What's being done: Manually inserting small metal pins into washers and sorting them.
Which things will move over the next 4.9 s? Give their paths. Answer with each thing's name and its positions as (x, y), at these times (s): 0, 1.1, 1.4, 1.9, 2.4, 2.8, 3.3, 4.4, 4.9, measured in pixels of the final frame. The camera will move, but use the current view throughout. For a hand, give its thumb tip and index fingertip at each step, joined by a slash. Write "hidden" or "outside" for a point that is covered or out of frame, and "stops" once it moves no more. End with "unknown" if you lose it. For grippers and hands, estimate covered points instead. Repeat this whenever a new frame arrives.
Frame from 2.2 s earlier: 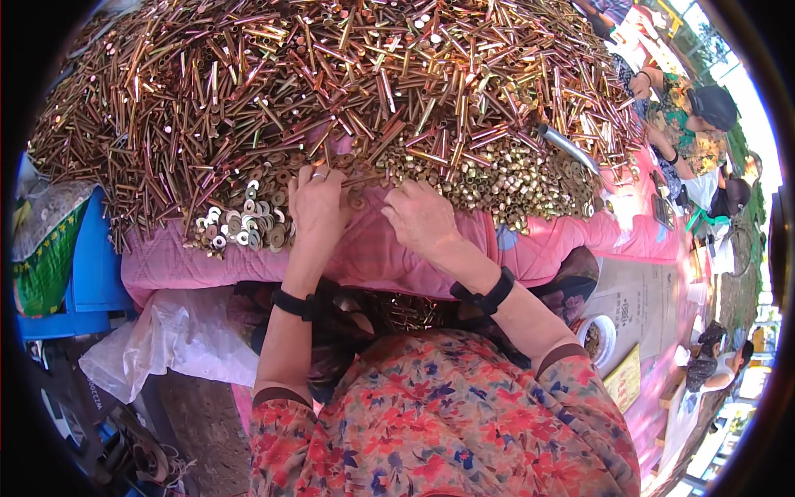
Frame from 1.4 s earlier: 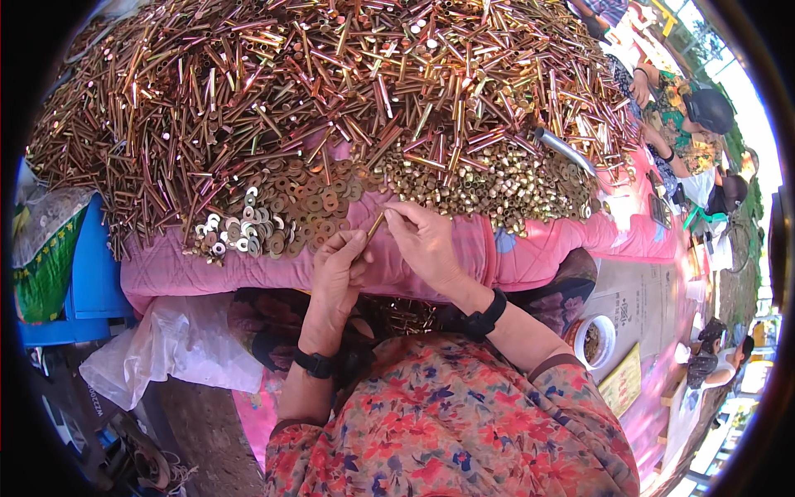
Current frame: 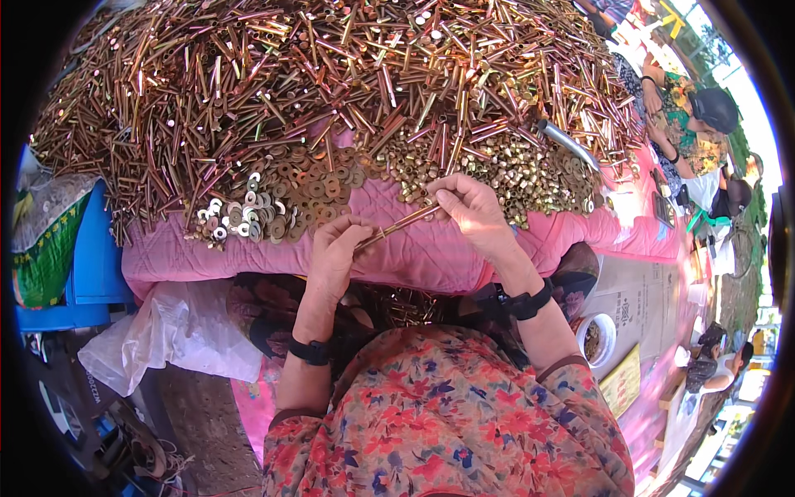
brass-colored metal pin: (370, 241) (353, 246) (359, 242) (373, 246) (369, 252) (367, 253) (368, 257) (402, 273) hidden
copper-colored metal sleeve: (412, 219) (367, 229) (371, 229) (379, 243) (376, 249) (372, 251) (373, 255) (408, 273) hidden
left hand: (366, 222)/(371, 224) (353, 239)/(351, 242) (353, 235)/(346, 245) (362, 245)/(359, 247) (356, 249)/(356, 249) (358, 252)/(356, 248) (358, 251)/(357, 251) (392, 274)/(393, 273) (333, 155)/(324, 145)
right hand: (439, 196)/(428, 191) (391, 215)/(390, 206) (395, 224)/(395, 216) (392, 231)/(403, 236) (387, 240)/(399, 249) (387, 242)/(397, 242) (385, 247)/(400, 247) (406, 245)/(416, 251) (406, 234)/(417, 237)

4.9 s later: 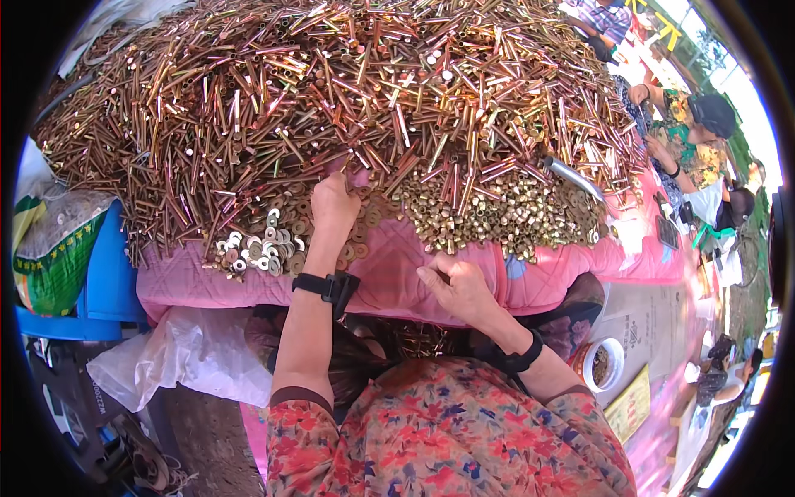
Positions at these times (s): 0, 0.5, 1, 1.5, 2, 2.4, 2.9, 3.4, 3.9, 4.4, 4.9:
brass-colored metal pin: hidden (351, 230) (369, 239) (383, 243) (365, 237) (359, 243) (373, 259) (391, 266) (399, 271) (402, 273) (402, 279)
brass-colored metal sleeve: hidden hidden hidden hidden hidden (391, 219) (396, 249) (399, 260) (410, 265) (413, 268) (411, 276)
flat metal washer: hidden hidden hidden (392, 231) (362, 246) (362, 249) (369, 262) hidden hidden hidden hidden
left hand: (351, 192)/(343, 182) (357, 233)/(356, 224) (350, 246)/(356, 238) (369, 255)/(371, 243) (355, 255)/(359, 246) (347, 255)/(348, 248) (358, 263)/(363, 260) (387, 269)/(389, 268) (391, 271)/(387, 270) (393, 274)/(389, 274) (394, 279)/(391, 277)
right hand: (423, 272)/(433, 275) (402, 225)/(407, 220) (400, 218)/(402, 215) (398, 236)/(398, 228) (383, 199)/(392, 191) (409, 224)/(406, 212) (423, 245)/(416, 237) (445, 256)/(450, 250) (444, 253)/(441, 244) (432, 263)/(430, 258) (425, 267)/(433, 271)

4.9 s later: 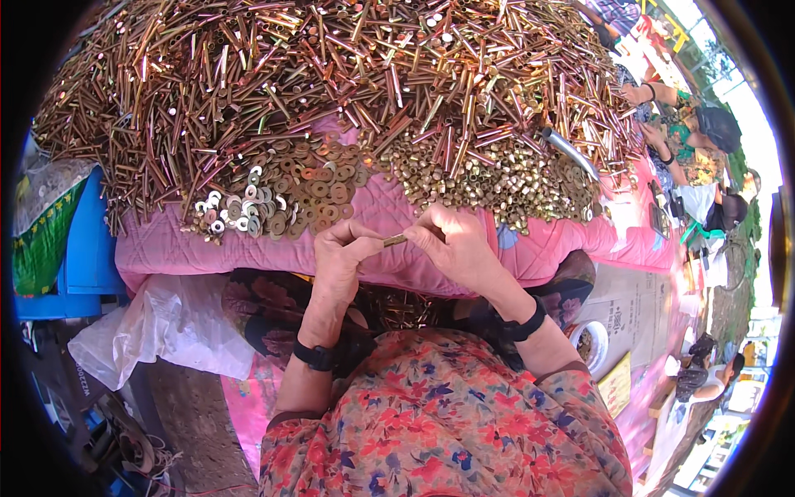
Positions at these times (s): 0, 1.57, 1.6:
left hand: (378, 243)/(376, 240) (384, 153)/(380, 145) (384, 150)/(380, 144)
right hand: (412, 229)/(420, 235) (426, 217)/(433, 225) (426, 218)/(432, 225)

